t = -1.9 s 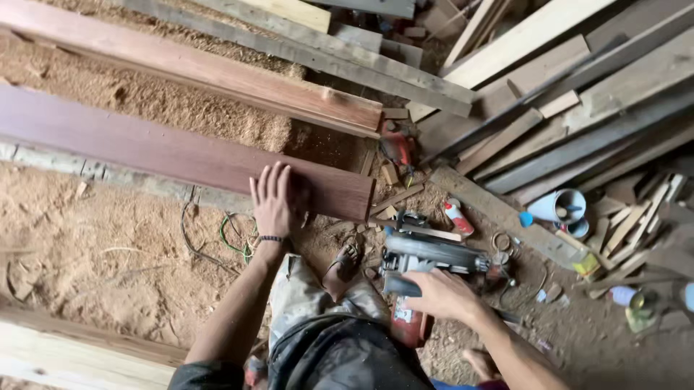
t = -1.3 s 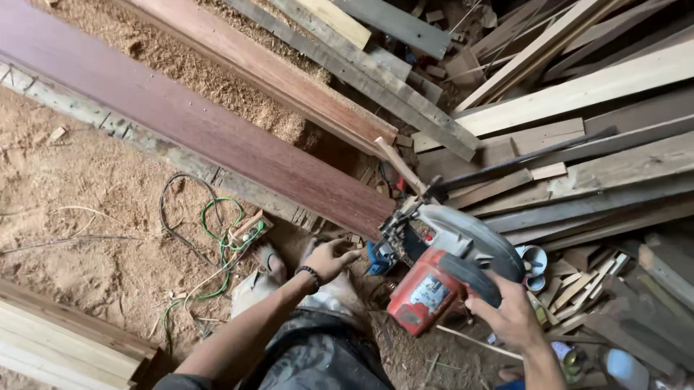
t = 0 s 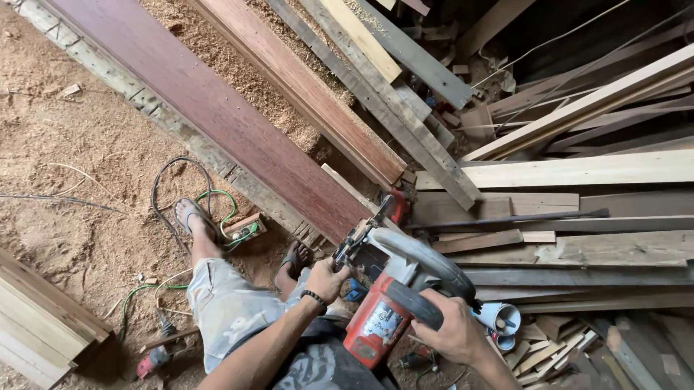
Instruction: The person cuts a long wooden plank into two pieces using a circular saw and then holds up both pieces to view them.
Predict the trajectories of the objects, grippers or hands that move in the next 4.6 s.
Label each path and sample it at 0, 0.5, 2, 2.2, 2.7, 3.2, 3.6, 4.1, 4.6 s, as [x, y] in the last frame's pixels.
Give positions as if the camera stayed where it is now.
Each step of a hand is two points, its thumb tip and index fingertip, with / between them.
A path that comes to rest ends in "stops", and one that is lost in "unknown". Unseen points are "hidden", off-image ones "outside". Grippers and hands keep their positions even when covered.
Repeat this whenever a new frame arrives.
red and grey circular saw: [399, 284] [385, 276] [344, 247] [340, 243] [317, 221] [292, 202] [270, 182] [248, 162] [223, 141]
left hand: [349, 273]/[330, 279] [343, 266]/[326, 275] [302, 245]/[301, 249] [298, 236]/[295, 238] [279, 220]/[275, 223] [257, 201]/[254, 203] [239, 186]/[231, 189] [222, 172]/[215, 173] [198, 154]/[189, 153]
right hand: [415, 326]/[420, 322] [402, 315]/[409, 311] [337, 282]/[352, 276] [326, 276]/[340, 266] [298, 243]/[308, 239] [267, 219]/[279, 215] [235, 193]/[252, 190] [206, 166]/[225, 166] [171, 138]/[191, 141]

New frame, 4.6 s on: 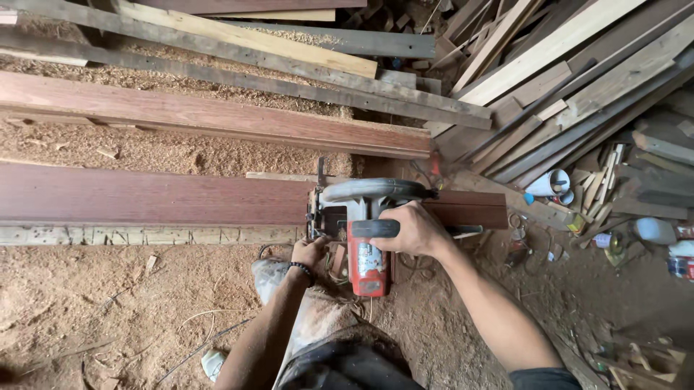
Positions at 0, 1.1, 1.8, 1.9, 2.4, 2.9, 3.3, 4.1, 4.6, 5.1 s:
red and grey circular saw: [368, 222] [317, 228] [285, 222] [279, 221] [252, 219] [210, 214] [176, 210] [125, 213] [85, 213] [37, 211]
left hand: [333, 240]/[327, 244] [288, 246]/[282, 249] [259, 243]/[256, 246] [258, 241]/[255, 245] [236, 236]/[232, 238] [201, 233]/[193, 238] [171, 232]/[163, 236] [130, 232]/[121, 235] [95, 235]/[86, 239] [51, 236]/[42, 239]
right hand: [377, 247]/[385, 240] [317, 253]/[324, 240] [275, 249]/[282, 236] [270, 248]/[277, 236] [246, 243]/[255, 233] [189, 241]/[205, 231] [137, 240]/[159, 231] [70, 241]/[95, 230] [4, 244]/[33, 234] outside

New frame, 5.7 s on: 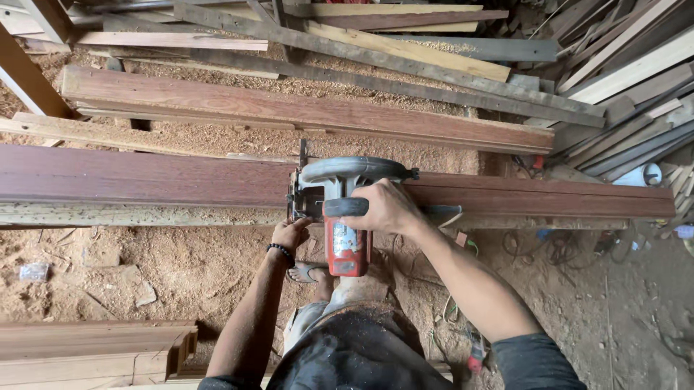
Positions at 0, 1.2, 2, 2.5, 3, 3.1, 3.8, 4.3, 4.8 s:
red and grey circular saw: [346, 204] [290, 204] [237, 204] [193, 205] [157, 202] [143, 203] [69, 199] [23, 195] outside
left hand: [316, 221]/[309, 224] [270, 222]/[264, 222] [226, 221]/[221, 223] [185, 226]/[178, 228] [152, 225]/[144, 228] [141, 224]/[135, 227] [76, 220]/[67, 224] [45, 218]/[37, 220] [7, 220]/outside
right hand: [347, 227]/[357, 222] [284, 227]/[292, 216] [220, 229]/[229, 217] [164, 231]/[175, 220] [122, 230]/[135, 216] [105, 230]/[119, 215] [18, 228]/[37, 215] outside outside

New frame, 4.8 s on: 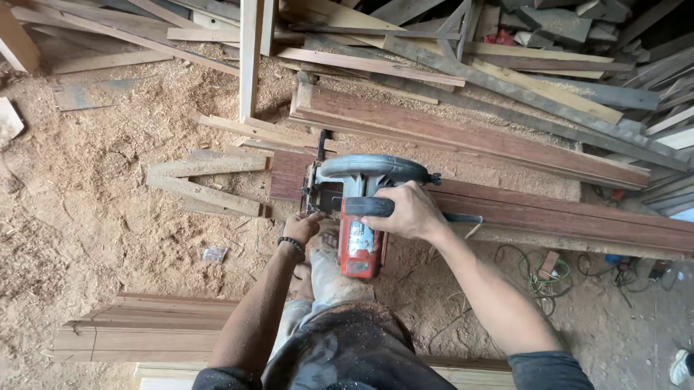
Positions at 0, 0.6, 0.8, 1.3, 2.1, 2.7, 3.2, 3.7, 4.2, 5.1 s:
red and grey circular saw: [363, 203] [335, 203] [329, 202] [305, 197] [266, 192] [259, 193] [257, 193] stops
left hand: [327, 221]/[320, 223] [310, 217]/[304, 220] [302, 216]/[295, 220] [281, 215]/[276, 219] [247, 210]/[238, 214] [237, 208]/[227, 213] [235, 209]/[225, 213] stops
right hand: [371, 226]/[380, 218] [341, 225]/[351, 218] [331, 224]/[341, 216] [297, 221]/[308, 213] [240, 213]/[258, 201] [229, 212]/[252, 199] stops

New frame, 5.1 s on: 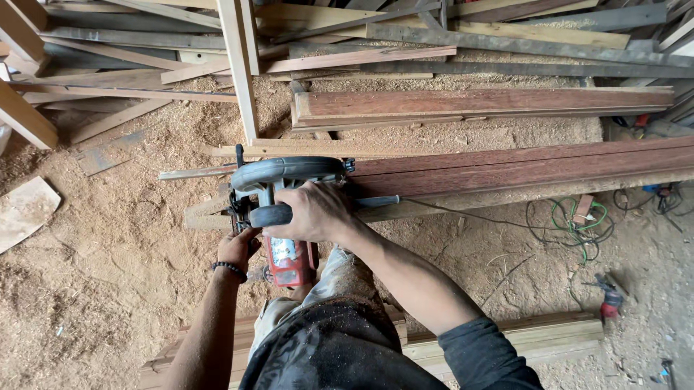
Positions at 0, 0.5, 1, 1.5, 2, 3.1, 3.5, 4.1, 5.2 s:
red and grey circular saw: [282, 210] [281, 210] [351, 220] [565, 252] [660, 279] outside outside outside outside
left hand: [264, 229]/[256, 233] [266, 228]/[258, 232] [298, 225]/[299, 230] [495, 230]/[489, 232] [580, 253]/[577, 234] outside outside outside outside
right hand: [267, 237]/[287, 220] [266, 239]/[285, 219] [373, 263]/[378, 245] [588, 315]/[576, 272] [673, 299]/[675, 284] outside outside outside outside

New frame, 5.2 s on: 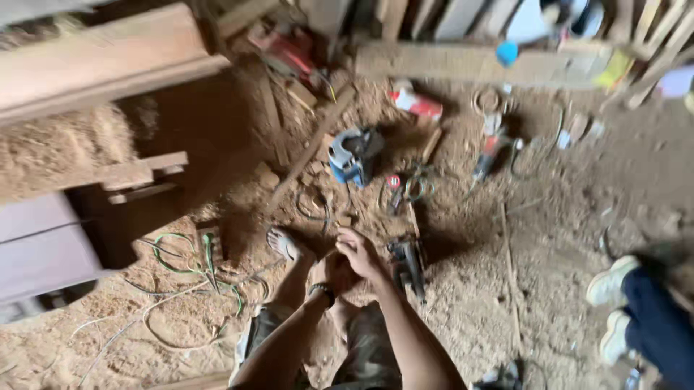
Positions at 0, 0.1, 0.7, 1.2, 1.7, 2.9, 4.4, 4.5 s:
long purplish-brown wooden plank: [43, 247] [43, 247] outside outside outside outside outside outside
left hand: [352, 269]/[352, 263] [323, 253]/[322, 250] [122, 244]/[179, 214] [130, 287]/[176, 248] [150, 337]/[165, 338] outside [192, 254]/[130, 261] [190, 279]/[135, 286]
right hand: [335, 249]/[335, 234] [301, 242]/[300, 225] [109, 221]/[151, 190] [133, 259]/[172, 220] [219, 284]/[249, 288] outside unknown

